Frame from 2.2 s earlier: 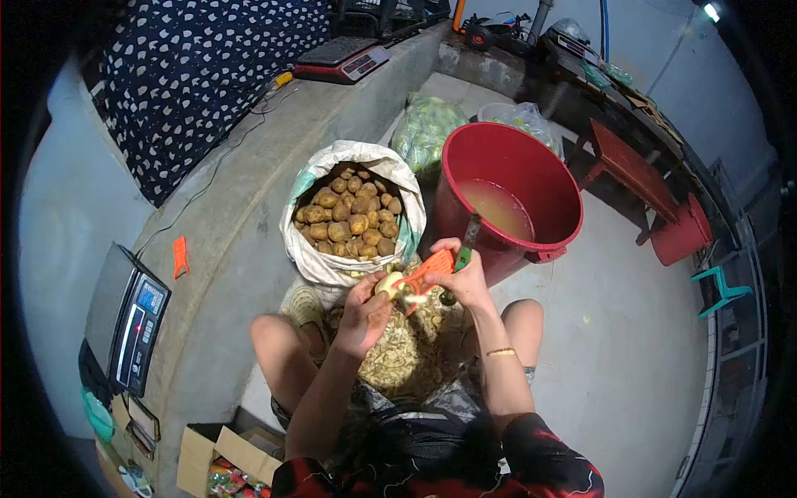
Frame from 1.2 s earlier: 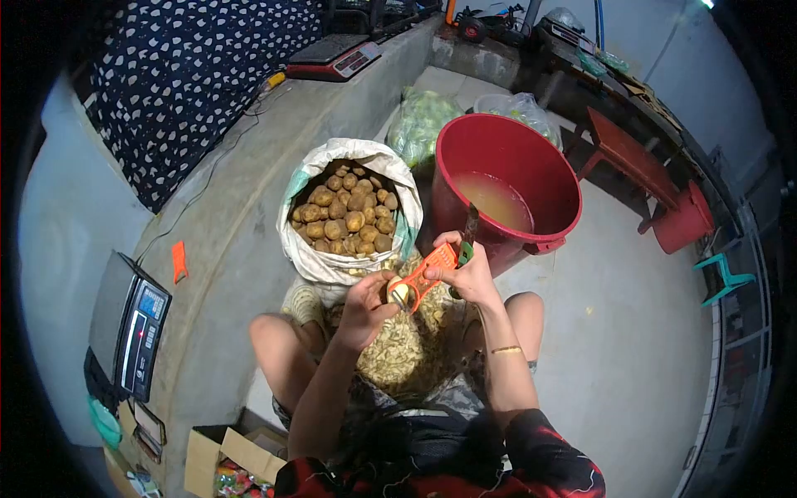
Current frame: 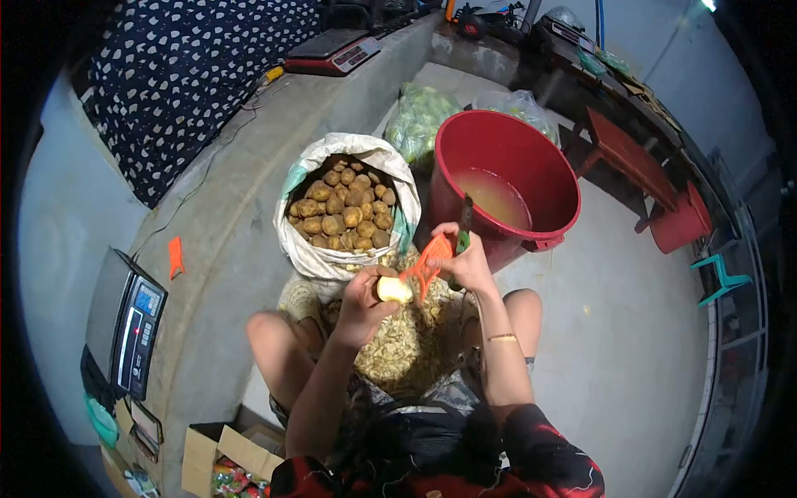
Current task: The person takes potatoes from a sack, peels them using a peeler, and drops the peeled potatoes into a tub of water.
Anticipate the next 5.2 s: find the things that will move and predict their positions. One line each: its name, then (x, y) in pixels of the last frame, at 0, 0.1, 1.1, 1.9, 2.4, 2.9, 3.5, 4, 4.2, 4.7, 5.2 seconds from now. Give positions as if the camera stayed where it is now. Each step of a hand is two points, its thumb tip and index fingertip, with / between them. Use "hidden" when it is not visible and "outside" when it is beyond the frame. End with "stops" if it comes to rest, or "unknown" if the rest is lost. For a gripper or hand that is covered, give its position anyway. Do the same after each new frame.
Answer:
orange peeler: (428, 261) (430, 262) (434, 252) (409, 291) (390, 304) (385, 306) (396, 302) (420, 267) (419, 271) (437, 247) (406, 280)
green-handled knife: (463, 233) (470, 233) (476, 229) (410, 263) (401, 282) (399, 284) (407, 267) (463, 239) (462, 241) (482, 228) (429, 265)
oval potato: (392, 290) (387, 291) (388, 289) (368, 278) (369, 276) (370, 275) (361, 267) (362, 273) (379, 289) (388, 290) (368, 277)
left hand: (396, 305)/(390, 274) (393, 307)/(389, 275) (386, 307)/(377, 277) (372, 291)/(356, 264) (372, 296)/(356, 267) (374, 294)/(356, 265) (359, 280)/(349, 250) (368, 289)/(356, 254) (386, 307)/(379, 270) (387, 310)/(386, 272) (376, 287)/(364, 261)
right hand: (424, 265)/(435, 239) (426, 263)/(439, 238) (432, 251)/(447, 231) (419, 279)/(414, 259) (406, 287)/(402, 265) (396, 295)/(395, 271) (406, 284)/(406, 264) (421, 261)/(432, 241) (420, 264)/(429, 240) (440, 242)/(455, 226) (416, 274)/(418, 251)

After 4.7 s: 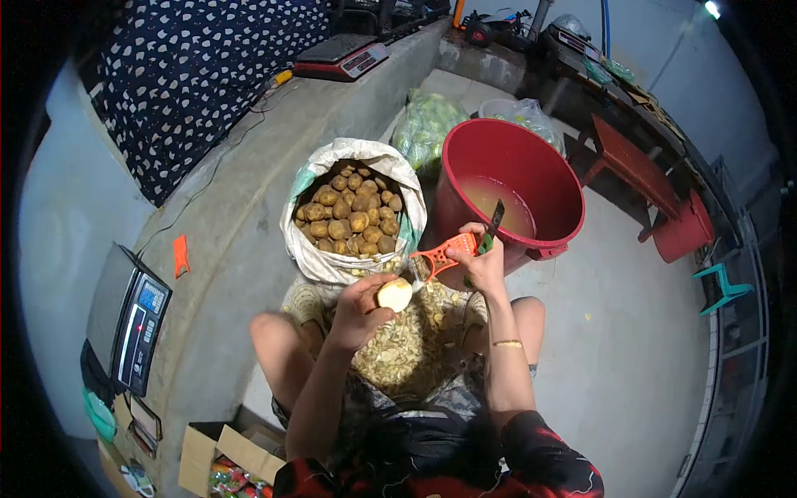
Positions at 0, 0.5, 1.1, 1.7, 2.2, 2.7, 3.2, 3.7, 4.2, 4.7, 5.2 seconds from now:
orange peeler: (443, 254) (411, 286) (415, 280) (526, 256) (516, 264) (487, 258) (452, 263) (396, 296) (400, 294) (390, 304) (418, 280)
green-handled knife: (488, 235) (435, 271) (425, 258) (568, 251) (555, 251) (520, 239) (480, 252) (408, 279) (414, 272) (407, 284) (447, 256)
oval potato: (395, 295) (375, 282) (375, 282) (486, 219) hidden hidden hidden hidden hidden hidden hidden
round potato: hidden hidden hidden hidden hidden (317, 201) (383, 211) (391, 264) (370, 267) (385, 272) (376, 266)
left hand: (393, 314)/(393, 277) (383, 292)/(371, 266) (379, 291)/(368, 267) (488, 226)/(479, 204) (388, 210)/(384, 205) (325, 207)/(316, 191) (373, 210)/(381, 198) (395, 276)/(386, 250) (369, 274)/(365, 250) (386, 280)/(376, 257) (367, 267)/(374, 253)
right hand: (446, 249)/(462, 233) (421, 280)/(424, 257) (423, 273)/(428, 253) (533, 250)/(544, 240) (521, 257)/(534, 248) (492, 249)/(504, 236) (453, 267)/(472, 243) (408, 290)/(416, 267) (399, 296)/(410, 271) (394, 294)/(404, 273) (421, 280)/(435, 258)

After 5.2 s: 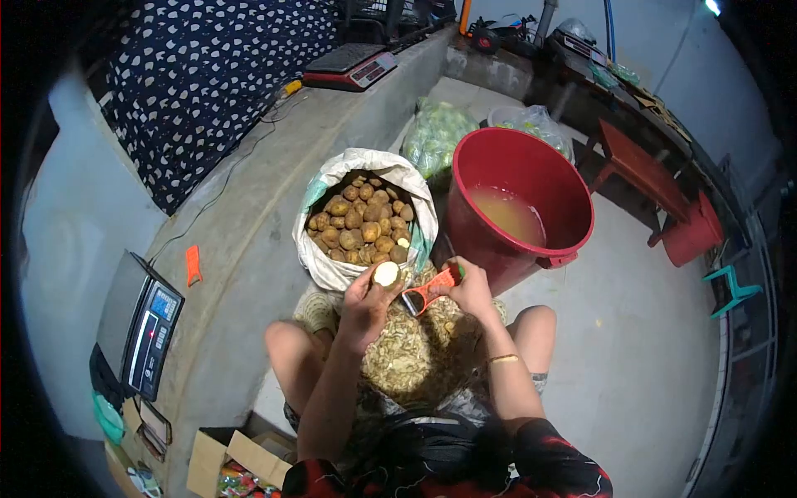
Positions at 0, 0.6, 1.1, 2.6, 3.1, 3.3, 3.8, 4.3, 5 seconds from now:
orange peeler: (430, 290) (440, 280) (440, 285) (444, 276) (458, 264) (453, 267) (446, 279) stops
green-handled knife: (458, 266) (473, 258) (473, 254) (480, 255) (497, 245) (490, 246) (479, 253) (479, 255) (486, 256)
round potato: (389, 276) (400, 290) (415, 306) (399, 292) (413, 303) stops
left hand: (380, 278)/(387, 264) (400, 296)/(406, 280) (418, 318)/(417, 292) (404, 306)/(396, 278) (412, 320)/(413, 290) stops
right hand: (433, 290)/(447, 268) (439, 283)/(450, 263) (438, 289)/(447, 261) (440, 280)/(453, 256) (456, 265)/(472, 247) (448, 272)/(464, 252) (441, 284)/(455, 262) stops

